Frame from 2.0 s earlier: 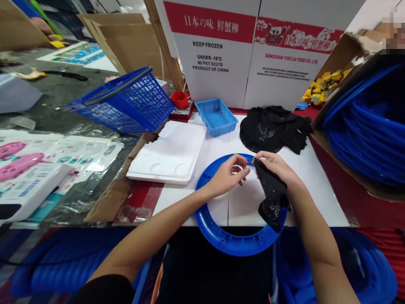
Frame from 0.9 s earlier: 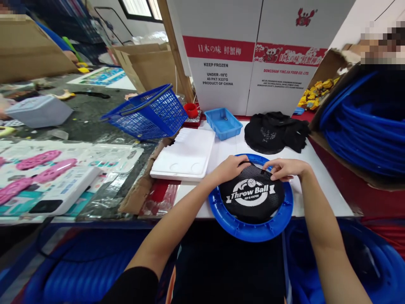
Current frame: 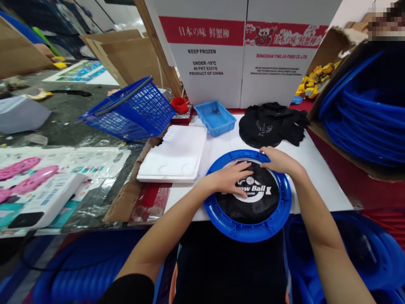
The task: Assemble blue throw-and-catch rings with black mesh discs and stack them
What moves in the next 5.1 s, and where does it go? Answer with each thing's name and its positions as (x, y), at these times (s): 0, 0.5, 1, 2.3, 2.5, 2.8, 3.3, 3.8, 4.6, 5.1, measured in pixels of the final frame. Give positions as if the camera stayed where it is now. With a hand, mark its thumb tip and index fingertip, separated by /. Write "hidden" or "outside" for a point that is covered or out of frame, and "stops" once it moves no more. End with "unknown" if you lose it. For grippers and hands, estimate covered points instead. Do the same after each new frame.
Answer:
blue plastic ring: (247, 196) (247, 192) (246, 192) (244, 195) (244, 195) (244, 195) (245, 195) (244, 195) (247, 189) (243, 188)
black Throw Ball mesh disc: (248, 191) (247, 188) (245, 185) (242, 184) (242, 184) (242, 184) (243, 185) (243, 185) (242, 180) (240, 185)
left hand: (246, 198)/(254, 174) (244, 171)/(245, 164) (237, 164)/(240, 162) (241, 154)/(244, 154) (240, 152)/(244, 154) (240, 152)/(244, 156) (238, 154)/(244, 156) (251, 199)/(252, 188) (243, 204)/(246, 202) (247, 217)/(250, 217)
right hand: (262, 164)/(259, 154) (251, 162)/(251, 159) (255, 156)/(249, 157) (247, 152)/(248, 155) (247, 153)/(248, 155) (246, 153)/(248, 155) (248, 154)/(250, 156) (248, 154)/(250, 154) (250, 207)/(245, 201) (257, 216)/(251, 216)

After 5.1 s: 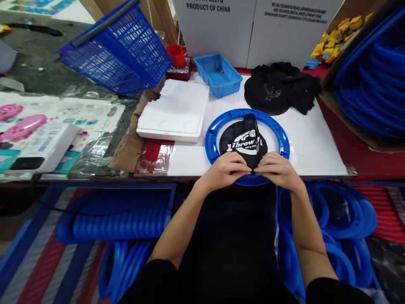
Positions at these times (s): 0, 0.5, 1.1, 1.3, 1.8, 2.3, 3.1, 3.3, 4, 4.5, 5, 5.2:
blue plastic ring: (247, 147) (249, 148) (250, 147) (250, 147) (251, 148) (248, 184) (246, 174) (247, 175) (247, 174) (246, 174) (250, 167) (251, 167)
black Throw Ball mesh disc: (244, 144) (247, 144) (247, 144) (248, 145) (247, 145) (248, 174) (247, 160) stops
left hand: (249, 173)/(252, 174) (250, 176)/(255, 177) (249, 177)/(254, 177) (249, 176)/(253, 177) (252, 174)/(252, 165) (239, 159)/(245, 161) (248, 138)/(247, 134) (248, 134)/(248, 131) (243, 133)/(247, 132) (242, 133)/(248, 133) (232, 132)/(234, 127) (227, 143)/(228, 142)
right hand: (259, 173)/(253, 173) (262, 175)/(257, 175) (263, 176)/(259, 177) (263, 175)/(259, 176) (264, 181)/(259, 181) (258, 157)/(253, 153) (251, 135)/(249, 137) (253, 133)/(253, 130) (251, 130)/(250, 129) (252, 130)/(249, 129) (272, 145)/(271, 145) (276, 159)/(278, 160)

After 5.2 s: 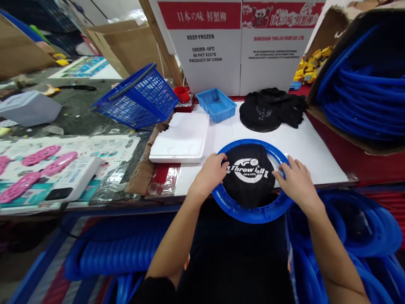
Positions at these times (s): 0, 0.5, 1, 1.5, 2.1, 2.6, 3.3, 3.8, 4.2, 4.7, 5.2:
blue plastic ring: (252, 181) (250, 177) (251, 201) (249, 201) (249, 202) (249, 200) (248, 200) (257, 199) (256, 198) (255, 204) (251, 201)
black Throw Ball mesh disc: (249, 174) (247, 171) (251, 194) (250, 191) (249, 192) (249, 190) (249, 190) (255, 190) (255, 190) (253, 195) (250, 193)
left hand: (228, 160)/(230, 159) (216, 165)/(217, 168) (252, 177)/(253, 176) (259, 155)/(261, 155) (256, 157)/(261, 151) (255, 156)/(258, 156) (252, 156)/(253, 157) (251, 174)/(254, 156) (254, 165)/(257, 161) (253, 159)/(252, 159) (253, 154)/(253, 155)
right hand: (275, 171)/(278, 172) (272, 159)/(272, 162) (267, 160)/(264, 163) (263, 156)/(263, 158) (261, 155)/(260, 156) (259, 155)/(259, 156) (259, 155)/(259, 157) (269, 160)/(265, 159) (263, 168)/(261, 164) (269, 161)/(270, 162) (268, 158)/(269, 161)

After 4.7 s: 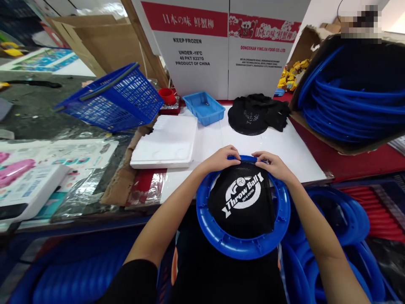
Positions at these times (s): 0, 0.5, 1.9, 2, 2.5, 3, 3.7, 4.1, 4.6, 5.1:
blue plastic ring: (244, 207) (240, 204) (240, 204) (242, 204) (241, 205) (252, 186) (250, 198) stops
black Throw Ball mesh disc: (242, 198) (239, 196) (240, 196) (241, 196) (240, 195) (249, 181) (247, 191) stops
left hand: (241, 163)/(240, 162) (241, 158)/(240, 158) (240, 158)/(242, 156) (239, 158)/(242, 157) (243, 162)/(246, 163) (230, 159)/(221, 161) (240, 163)/(238, 162) (237, 157)/(235, 158) (235, 159)/(237, 159) (233, 160)/(237, 161)
right hand: (256, 163)/(257, 165) (254, 161)/(256, 164) (251, 158)/(250, 161) (248, 160)/(248, 162) (249, 159)/(249, 161) (266, 174)/(270, 172) (262, 164)/(261, 164) (263, 160)/(264, 162) (265, 159)/(267, 163) (265, 160)/(267, 164)

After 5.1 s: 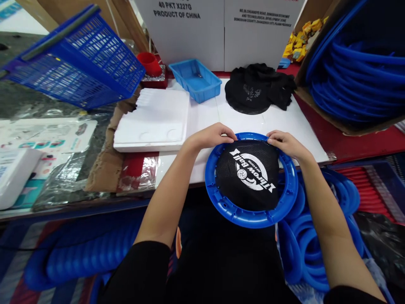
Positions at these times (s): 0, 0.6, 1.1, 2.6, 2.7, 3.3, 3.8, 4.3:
blue plastic ring: (251, 180) (250, 180) (251, 191) (246, 187) stops
black Throw Ball mesh disc: (249, 174) (248, 176) (248, 185) (243, 180) stops
left hand: (233, 142)/(237, 142) (237, 140)/(243, 142) (246, 157)/(243, 154) (233, 142)/(236, 143) (233, 142)/(236, 143) (242, 144)/(244, 146) (239, 141)/(242, 139) (239, 141)/(241, 141)
right hand: (268, 141)/(270, 146) (269, 142)/(265, 143) (261, 154)/(251, 151) (258, 143)/(259, 145) (255, 141)/(255, 144) (248, 141)/(248, 144) stops

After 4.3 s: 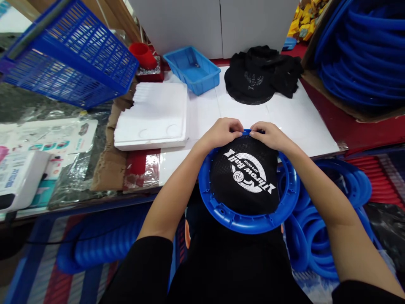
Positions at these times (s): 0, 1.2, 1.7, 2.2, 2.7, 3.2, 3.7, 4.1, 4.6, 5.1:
blue plastic ring: (249, 182) (254, 181) (254, 182) (257, 189) (253, 184) (251, 176) stops
black Throw Ball mesh disc: (245, 175) (251, 176) (251, 178) (256, 186) (253, 182) (250, 172) stops
left hand: (241, 134)/(244, 134) (244, 135)/(247, 138) (237, 137)/(243, 139) (248, 157)/(248, 154) (245, 151)/(240, 150) (243, 138)/(237, 137) (241, 131)/(238, 132) (241, 131)/(238, 131) (238, 135)/(239, 133) (243, 152)/(241, 144)
right hand: (251, 134)/(251, 137) (267, 158)/(270, 159) (265, 160)/(271, 159) (261, 159)/(260, 159) (275, 152)/(276, 154) (277, 144)/(276, 145) (278, 141)/(275, 144) (279, 138)/(277, 144) (276, 139)/(273, 144) (268, 151)/(261, 143)

